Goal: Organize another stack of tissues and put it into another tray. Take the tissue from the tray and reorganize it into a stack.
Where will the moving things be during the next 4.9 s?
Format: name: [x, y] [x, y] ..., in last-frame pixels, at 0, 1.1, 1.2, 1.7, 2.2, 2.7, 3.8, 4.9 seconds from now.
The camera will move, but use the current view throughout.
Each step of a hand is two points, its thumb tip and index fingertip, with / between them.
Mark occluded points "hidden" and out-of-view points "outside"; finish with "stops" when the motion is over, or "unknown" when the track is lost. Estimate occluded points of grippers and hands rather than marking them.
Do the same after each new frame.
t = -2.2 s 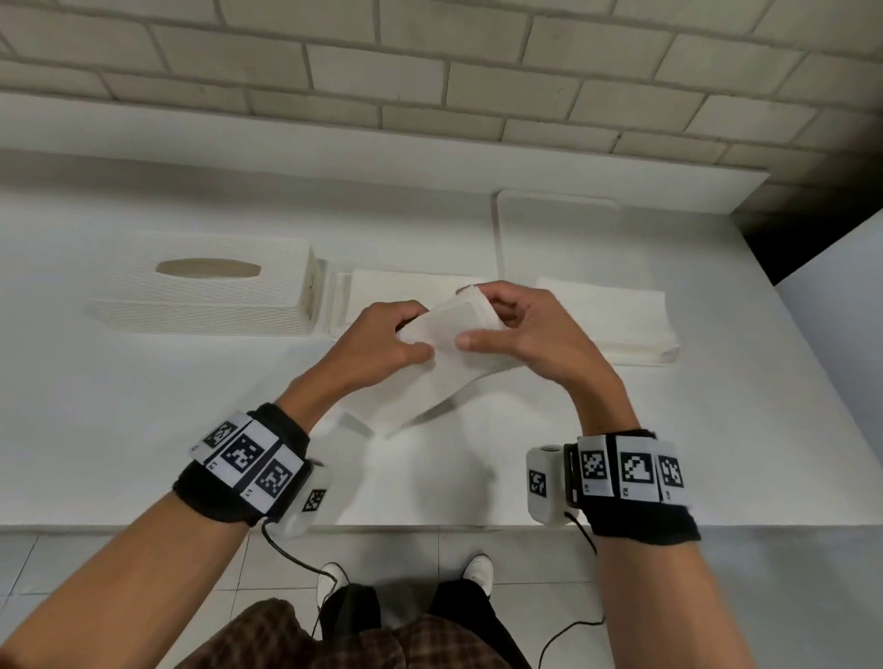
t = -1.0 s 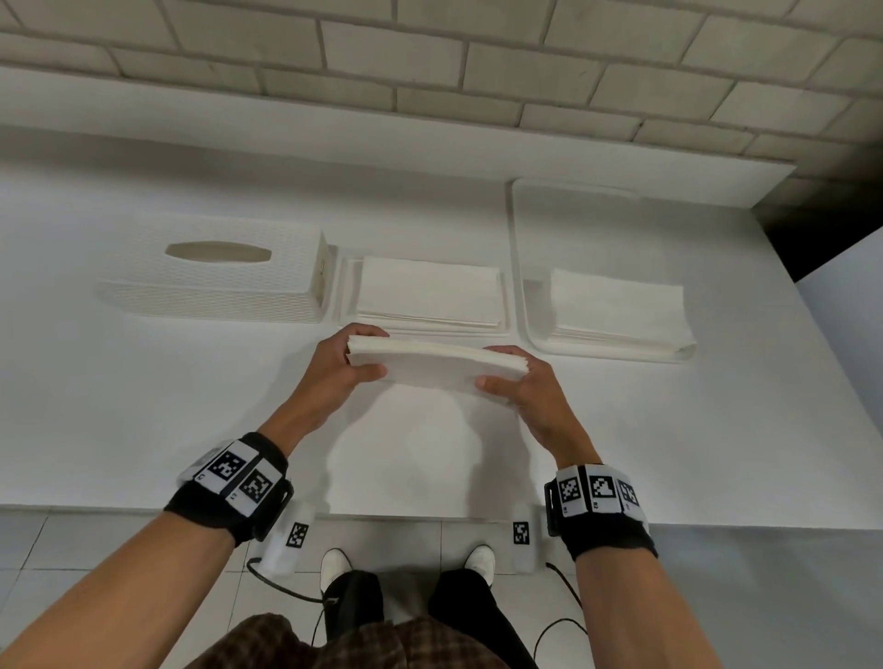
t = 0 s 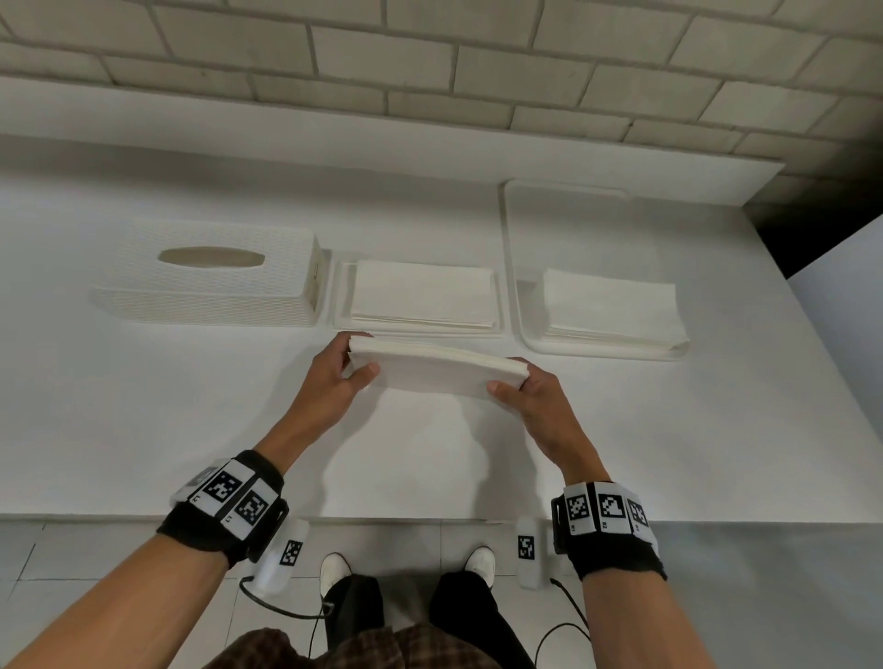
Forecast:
stack of white tissues: [437, 366] [428, 285] stops
stack of white tissues: [611, 306] [611, 306] [611, 306] [611, 306] [611, 306] [606, 304] [689, 247] [407, 362]
left hand: [378, 365]/[380, 337] [376, 278]/[375, 277] [375, 283]/[372, 285] [380, 260]/[356, 255] [542, 266]/[518, 249] [559, 295]/[551, 296] [666, 218]/[669, 213] [350, 365]/[351, 337]
right hand: [490, 383]/[487, 368] [482, 289]/[489, 285] [483, 293]/[486, 293] [507, 276]/[507, 275] [688, 283]/[699, 276] [647, 307]/[665, 297] [751, 275]/[696, 295] [458, 370]/[457, 337]

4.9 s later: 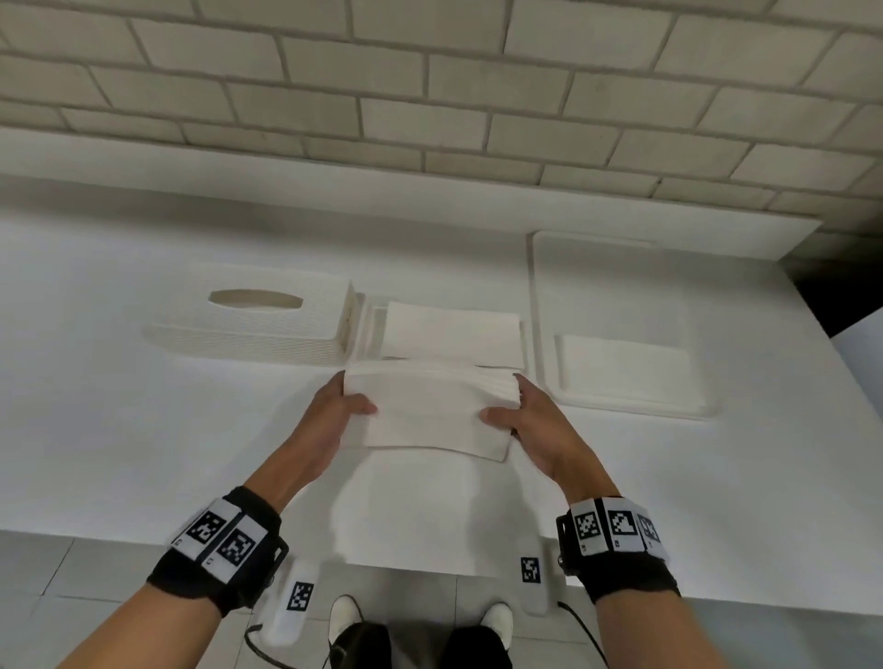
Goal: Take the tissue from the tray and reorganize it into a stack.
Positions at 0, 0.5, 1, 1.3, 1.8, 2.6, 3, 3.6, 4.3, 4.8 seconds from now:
stack of white tissues: [430, 410] [436, 408] [438, 406] [456, 351] [459, 319] [460, 326] stops
stack of white tissues: [628, 370] [628, 370] [628, 370] [628, 370] [628, 370] [628, 370] [628, 370] [633, 370] [677, 305] [490, 381]
left hand: [375, 409]/[378, 382] [370, 424]/[376, 379] [370, 415]/[373, 378] [384, 352]/[388, 332] [398, 314]/[380, 309] [441, 282]/[427, 265] [601, 350]/[602, 347] [588, 354]/[585, 354] [666, 294]/[665, 278] [434, 375]/[433, 369]
right hand: [481, 419]/[481, 386] [500, 447]/[487, 406] [503, 444]/[496, 410] [526, 361]/[531, 346] [517, 325]/[521, 329] [596, 319]/[595, 343] [720, 374]/[706, 374] [675, 374]/[683, 381] [750, 336]/[684, 345] [542, 371]/[530, 363]

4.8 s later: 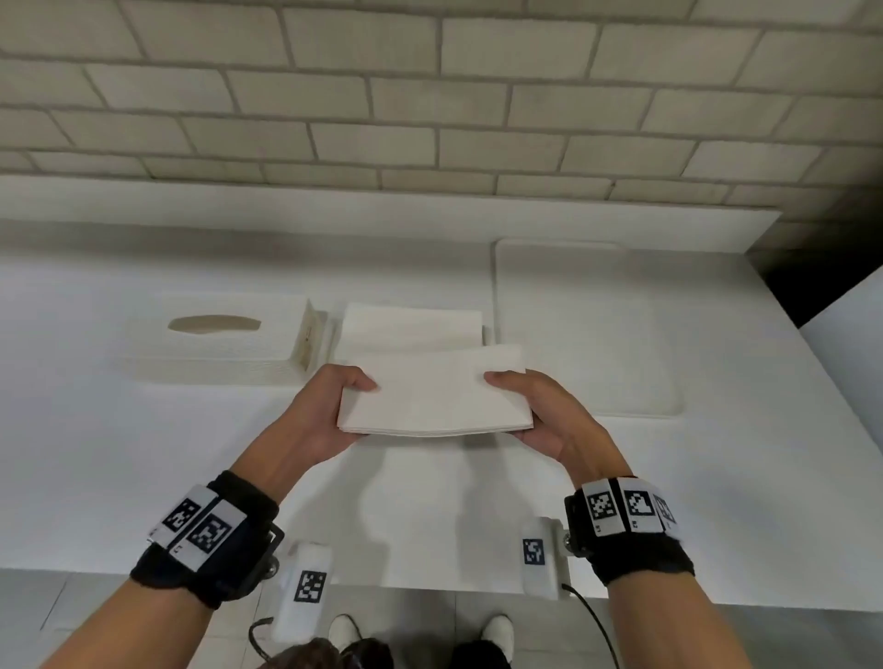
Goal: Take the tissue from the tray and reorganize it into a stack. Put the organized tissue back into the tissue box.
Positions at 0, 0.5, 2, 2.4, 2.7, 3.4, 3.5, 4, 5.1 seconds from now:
stack of white tissues: [435, 393] [380, 424] [385, 400] [409, 320] [412, 330] [406, 334] [406, 334] [406, 334] hidden
white woven tissue box cover: [217, 338] [217, 338] [217, 338] [217, 338] [217, 338] [217, 338] [217, 338] [245, 344] [443, 306]
left hand: [378, 390]/[377, 384] [327, 435]/[327, 406] [313, 388]/[314, 375] [349, 309]/[342, 290] [355, 319]/[343, 304] [327, 302]/[317, 295] [284, 285]/[276, 276] [114, 314]/[94, 316] [342, 281]/[333, 280]
right hand: [486, 380]/[476, 373] [433, 445]/[429, 420] [466, 408]/[460, 403] [478, 321]/[479, 308] [481, 334]/[478, 327] [502, 313]/[483, 323] [489, 281]/[480, 282] [280, 313]/[308, 306] [508, 312]/[515, 308]

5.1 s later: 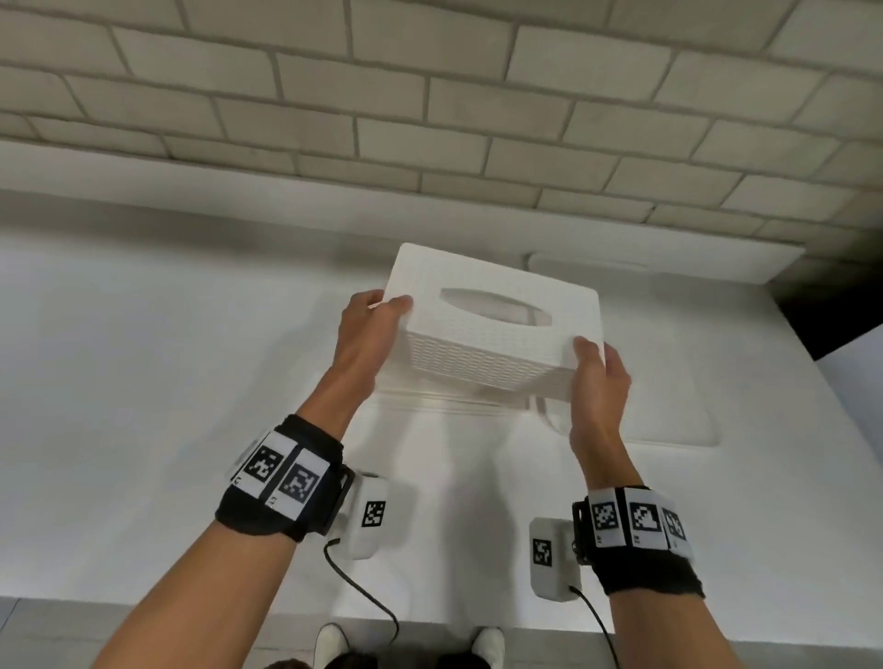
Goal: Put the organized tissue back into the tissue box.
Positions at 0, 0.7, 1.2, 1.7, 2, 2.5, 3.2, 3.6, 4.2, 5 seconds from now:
white woven tissue box cover: [493, 323] [452, 354] [455, 356] [454, 356] [441, 379] [438, 379] stops
left hand: [409, 295]/[389, 291] [379, 350]/[382, 346] [381, 353]/[391, 350] [378, 349]/[381, 357] [357, 372]/[363, 387] [355, 376]/[365, 363] [358, 329]/[357, 335] [362, 320]/[339, 312] [433, 379]/[433, 362] [411, 376]/[423, 385]
right hand: [579, 340]/[578, 334] [530, 363]/[532, 356] [540, 369]/[525, 366] [537, 377]/[535, 356] [532, 397]/[527, 377] [530, 392]/[519, 384] [529, 351]/[511, 357] [519, 335]/[526, 328] [455, 373]/[448, 364] [439, 377]/[436, 378]

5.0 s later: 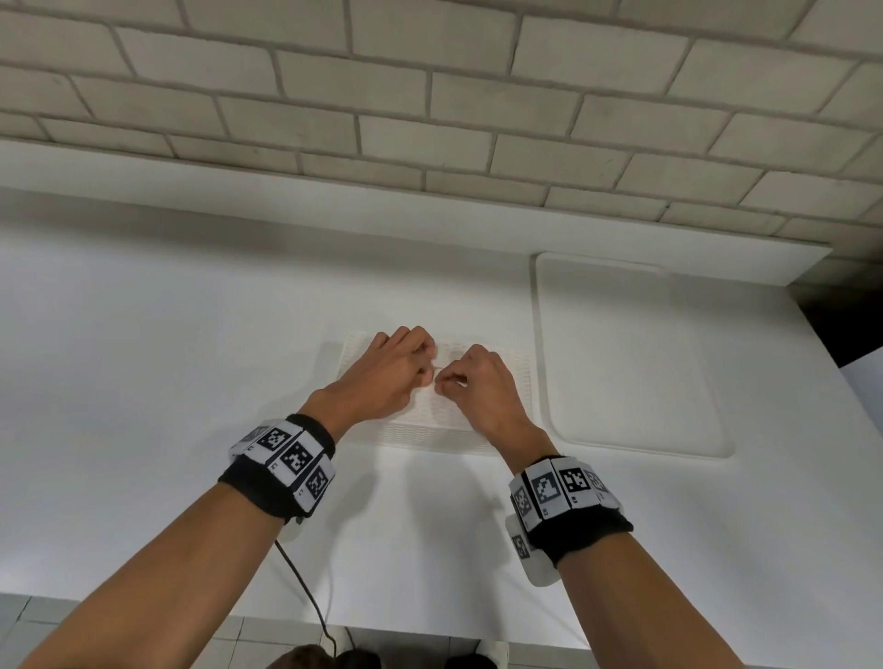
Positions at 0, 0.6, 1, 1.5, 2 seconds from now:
left hand: [409, 380]/[421, 389] [428, 377]/[426, 378] [432, 371]/[430, 371] [435, 365]/[436, 364] [327, 327]/[369, 338]
right hand: [437, 381]/[434, 382] [432, 379]/[440, 376] [441, 373]/[442, 378] [447, 365]/[442, 365] [557, 355]/[523, 357]

